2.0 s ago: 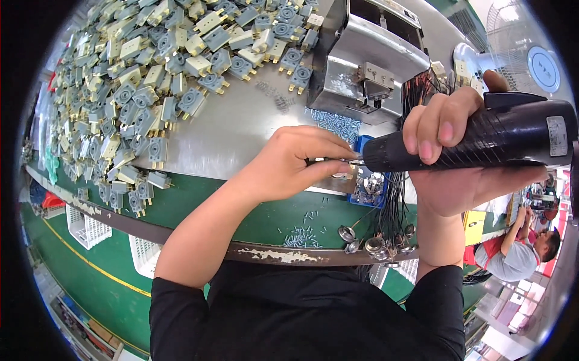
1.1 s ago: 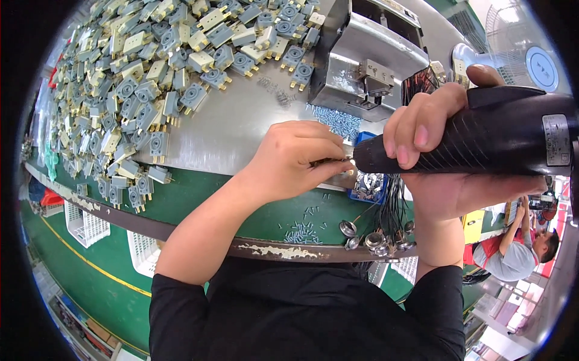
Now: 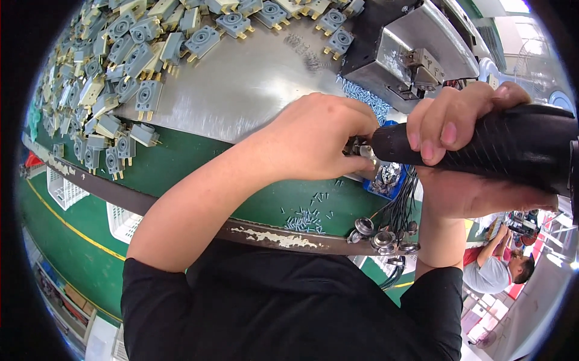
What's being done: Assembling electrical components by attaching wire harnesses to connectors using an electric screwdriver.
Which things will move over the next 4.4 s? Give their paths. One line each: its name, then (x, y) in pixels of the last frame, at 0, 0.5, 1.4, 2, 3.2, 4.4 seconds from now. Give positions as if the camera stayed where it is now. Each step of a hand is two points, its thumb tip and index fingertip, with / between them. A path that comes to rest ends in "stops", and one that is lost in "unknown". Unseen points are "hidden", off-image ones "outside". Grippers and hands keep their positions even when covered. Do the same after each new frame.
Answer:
black electric screwdriver: (493, 147) (483, 155) (517, 127) (509, 85) stops
cream connector with attached wire: (359, 150) (356, 150) (351, 164) (357, 148) (509, 130) (485, 150)
left hand: (366, 167)/(366, 140) (364, 169)/(366, 139) (353, 179)/(364, 160) (362, 165)/(375, 137) (350, 228)/(364, 211) (404, 210)/(413, 201)
right hand: (545, 242)/(501, 59) (529, 284)/(496, 69) (549, 166)/(510, 86) (371, 177)/(380, 143) (509, 128)/(500, 132) (419, 135)/(418, 141)

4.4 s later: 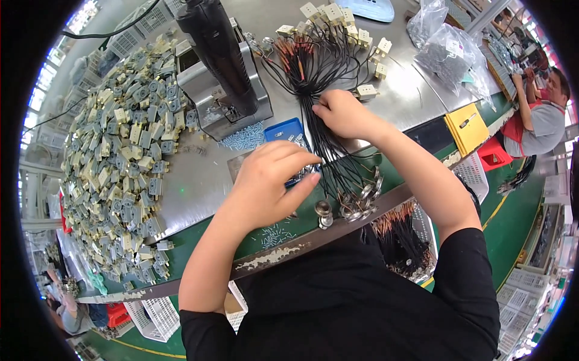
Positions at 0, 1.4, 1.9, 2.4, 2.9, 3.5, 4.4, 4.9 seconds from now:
black wire with round metal cap: hidden (360, 161) (368, 144) (357, 147) (319, 165) (233, 156) (246, 160) (268, 176)
left hand: (312, 177)/(313, 163) (324, 174)/(339, 156) (327, 179)/(347, 168) (333, 183)/(341, 176) (318, 212)/(286, 142) (209, 159)/(224, 158) (245, 165)/(255, 149) (276, 187)/(274, 173)
right hand: (316, 107)/(326, 108) (344, 140)/(352, 149) (362, 135)/(337, 99) (354, 146)/(341, 127) (285, 106)/(305, 111) (256, 149)/(247, 145) (259, 159)/(260, 147) (265, 179)/(287, 162)

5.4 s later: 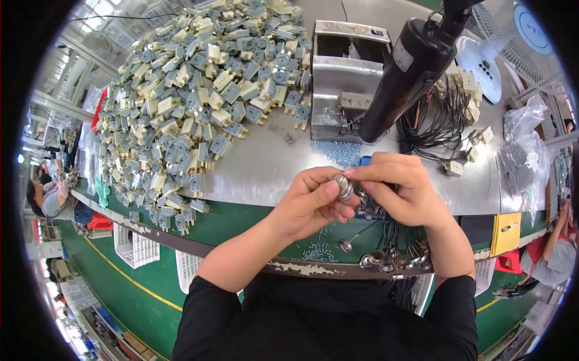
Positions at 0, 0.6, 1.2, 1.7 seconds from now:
black wire with round metal cap: (344, 186) (341, 171) (347, 177) (391, 200)
left hand: (325, 181)/(348, 178) (342, 176)/(344, 159) (339, 177)/(343, 166) (227, 149)/(232, 133)
right hand: (368, 187)/(351, 173) (370, 177)/(349, 155) (370, 189)/(353, 168) (390, 194)/(386, 182)

